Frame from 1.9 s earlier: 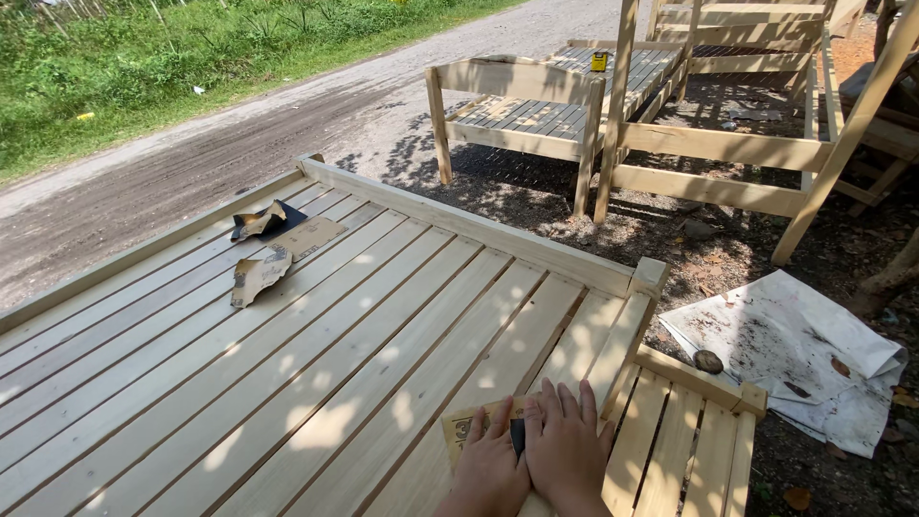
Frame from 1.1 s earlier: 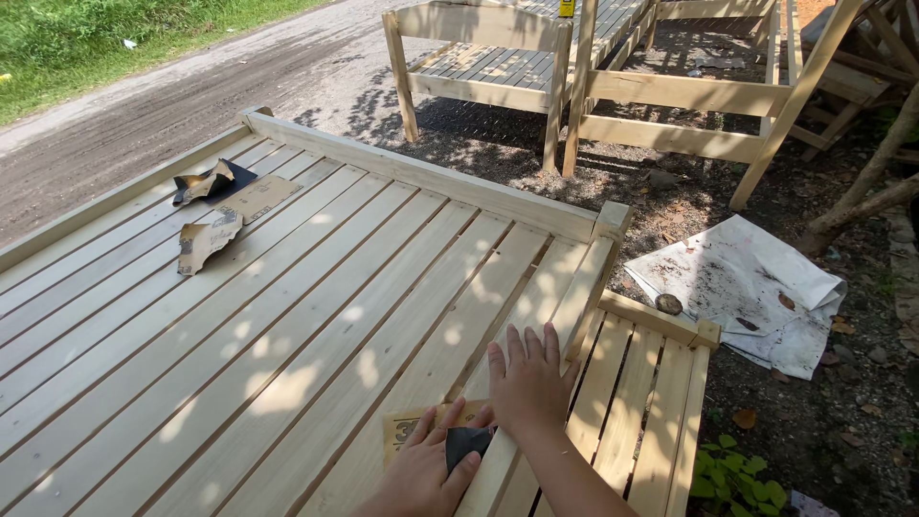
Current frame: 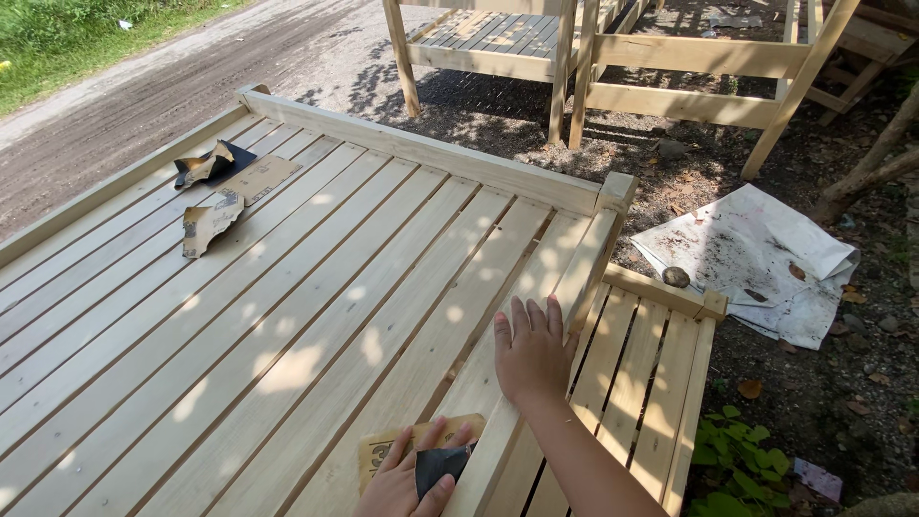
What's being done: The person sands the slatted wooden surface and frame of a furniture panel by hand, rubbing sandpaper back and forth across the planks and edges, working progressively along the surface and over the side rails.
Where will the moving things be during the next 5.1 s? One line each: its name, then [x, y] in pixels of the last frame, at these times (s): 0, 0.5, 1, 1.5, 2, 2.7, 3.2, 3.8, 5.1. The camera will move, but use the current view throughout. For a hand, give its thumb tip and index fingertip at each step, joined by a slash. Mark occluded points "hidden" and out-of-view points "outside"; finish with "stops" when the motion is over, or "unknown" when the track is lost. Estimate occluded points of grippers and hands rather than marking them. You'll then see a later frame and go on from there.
folded tan and black sandpaper sheet: [416, 460] [437, 430] [457, 381] [460, 357] [450, 389] [458, 388] [427, 468] outside outside
left hand: [453, 472]/[471, 440] [472, 443]/[486, 406] [497, 394]/[501, 377] [504, 366]/[507, 339] [490, 396]/[494, 367] [496, 386]/[505, 378] [459, 458]/[473, 447] outside/[441, 498] outside/[431, 498]
right hand: [499, 319]/[517, 299] [503, 314]/[522, 296] [503, 317]/[519, 300] [505, 316]/[519, 300] [504, 318]/[518, 301] [510, 310]/[521, 295] [512, 306]/[520, 290] [510, 309]/[520, 289] [483, 361]/[503, 332]

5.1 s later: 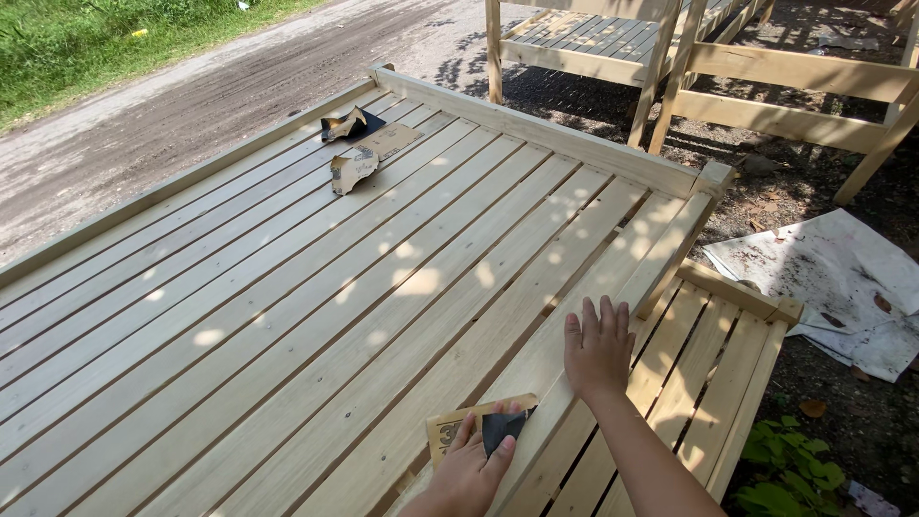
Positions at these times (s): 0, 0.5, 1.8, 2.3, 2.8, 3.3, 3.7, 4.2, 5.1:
folded tan and black sandpaper sheet: [478, 429] [495, 391] [448, 456] [507, 380] [502, 380] [456, 445] [504, 382] [512, 383] [552, 327]
left hand: [504, 444]/[511, 423] [531, 381]/[529, 362] [492, 457]/[504, 434] [545, 392]/[554, 370] [544, 386]/[550, 367] [492, 453]/[507, 431] [541, 380]/[544, 373] [544, 377]/[542, 375] [589, 315]/[576, 325]
right hand: [570, 319]/[588, 298] [566, 322]/[588, 305] [564, 332]/[579, 315] [566, 335]/[579, 316] [564, 333]/[575, 316] [560, 329]/[574, 312] [563, 330]/[573, 310] [601, 344]/[610, 315] [634, 314]/[645, 274]

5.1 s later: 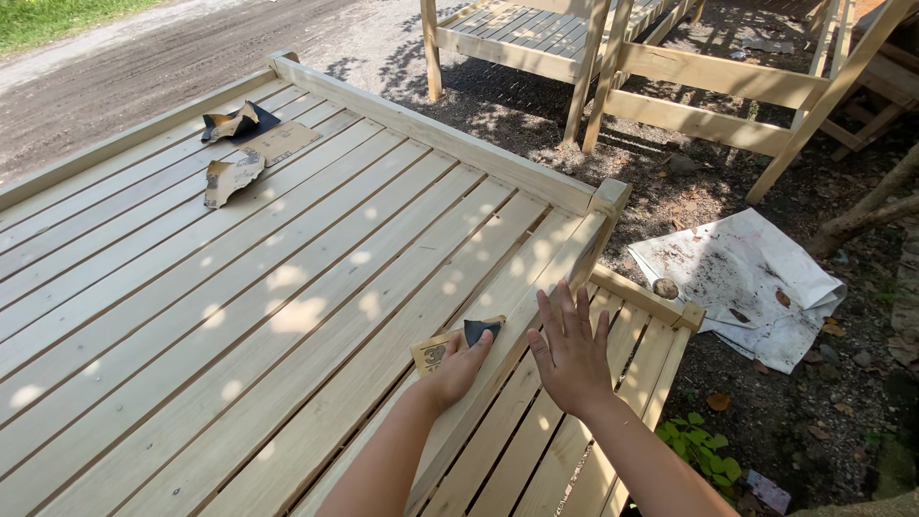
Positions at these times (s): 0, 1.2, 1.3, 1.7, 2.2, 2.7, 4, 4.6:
folded tan and black sandpaper sheet: [455, 348] [397, 423] [405, 410] [441, 368] [404, 413] [359, 484] [496, 365] [527, 310]
left hand: [488, 336]/[483, 342] [446, 431]/[449, 388] [457, 421]/[459, 377] [492, 373]/[491, 333] [461, 418]/[448, 366] outside/[363, 438] outside/[230, 493] [258, 507]/[221, 497]
right hand: [531, 336]/[543, 292] [514, 337]/[522, 295] [511, 334]/[518, 294] [508, 320]/[518, 281] [465, 330]/[466, 285] [415, 507]/[398, 415] [467, 377]/[456, 324] [507, 329]/[480, 284]

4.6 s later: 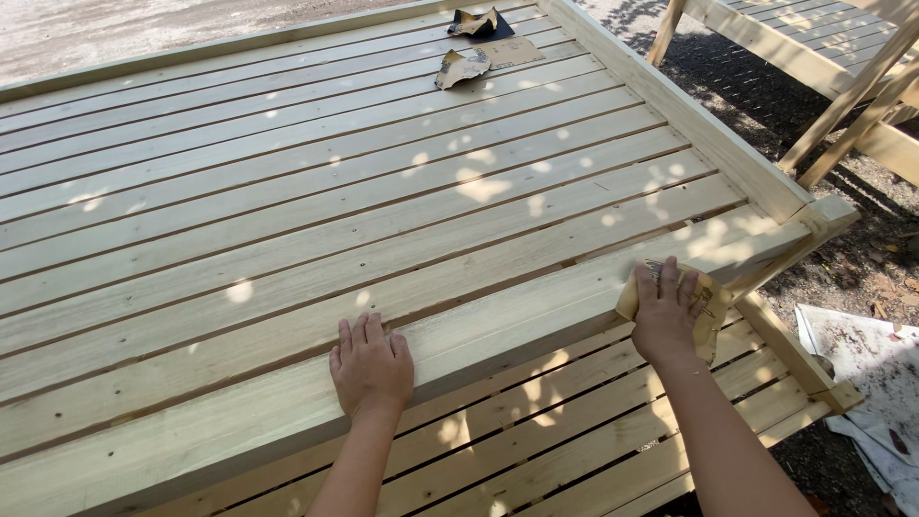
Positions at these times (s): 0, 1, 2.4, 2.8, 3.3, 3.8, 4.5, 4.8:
folded tan and black sandpaper sheet: [675, 306] [559, 331] [519, 271] [500, 293] [446, 310] [561, 282] [583, 279] [440, 308]
left hand: [394, 334]/[372, 314] [388, 331]/[360, 314] [393, 341]/[374, 308] [375, 314]/[350, 287] [375, 304]/[355, 273] [383, 299]/[369, 262] [383, 290]/[370, 260] [375, 290]/[358, 262]
right hand: [643, 314]/[638, 260] [530, 334]/[524, 296] [508, 298]/[517, 237] [446, 295]/[458, 264] [400, 319]/[409, 278] [509, 259]/[549, 237] [536, 255]/[571, 230] [388, 324]/[390, 279]

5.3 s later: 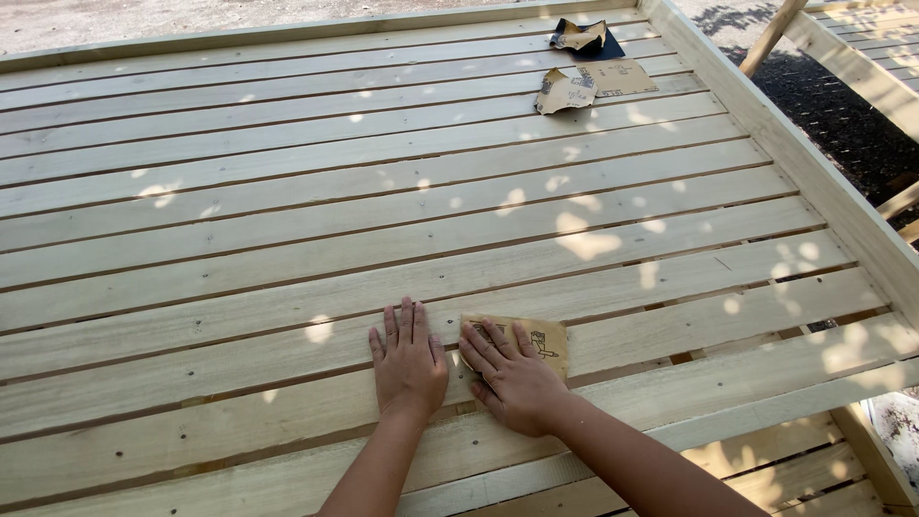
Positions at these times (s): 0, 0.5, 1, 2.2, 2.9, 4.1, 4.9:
folded tan and black sandpaper sheet: [517, 350] [513, 352] [535, 352] [502, 363] [508, 355] [524, 356] [507, 360]
right hand: [470, 385]/[458, 334] [461, 381]/[457, 330] [478, 369]/[473, 322] [449, 370]/[461, 325] [457, 370]/[460, 327] [467, 372]/[474, 324] [453, 374]/[460, 327]

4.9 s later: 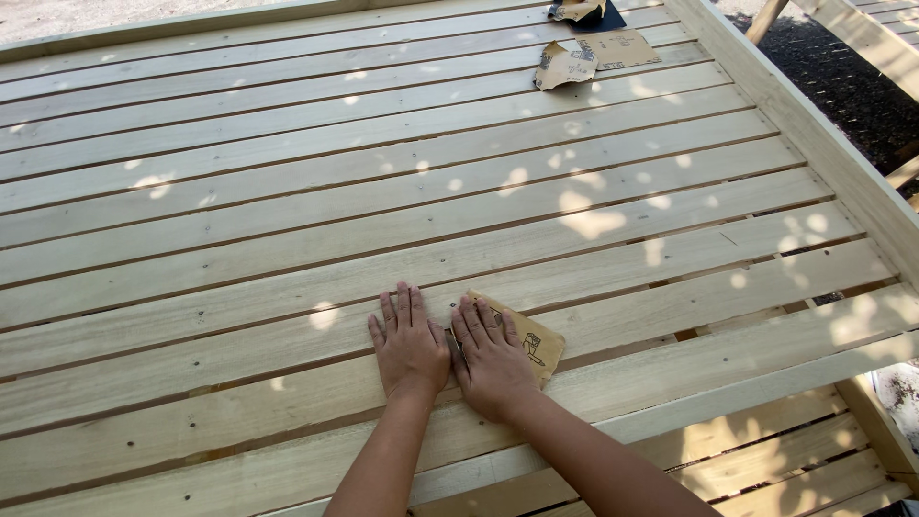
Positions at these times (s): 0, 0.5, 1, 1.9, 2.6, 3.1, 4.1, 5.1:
folded tan and black sandpaper sheet: [510, 340] [592, 330] [693, 316] [596, 324] [582, 329] [737, 322] [523, 351] [522, 357]
right hand: [455, 355]/[461, 308] [526, 326]/[543, 282] [616, 296]/[640, 255] [530, 322]/[550, 278] [520, 323]/[543, 281] [678, 286]/[711, 260] [473, 385]/[465, 331] [460, 352]/[473, 304]

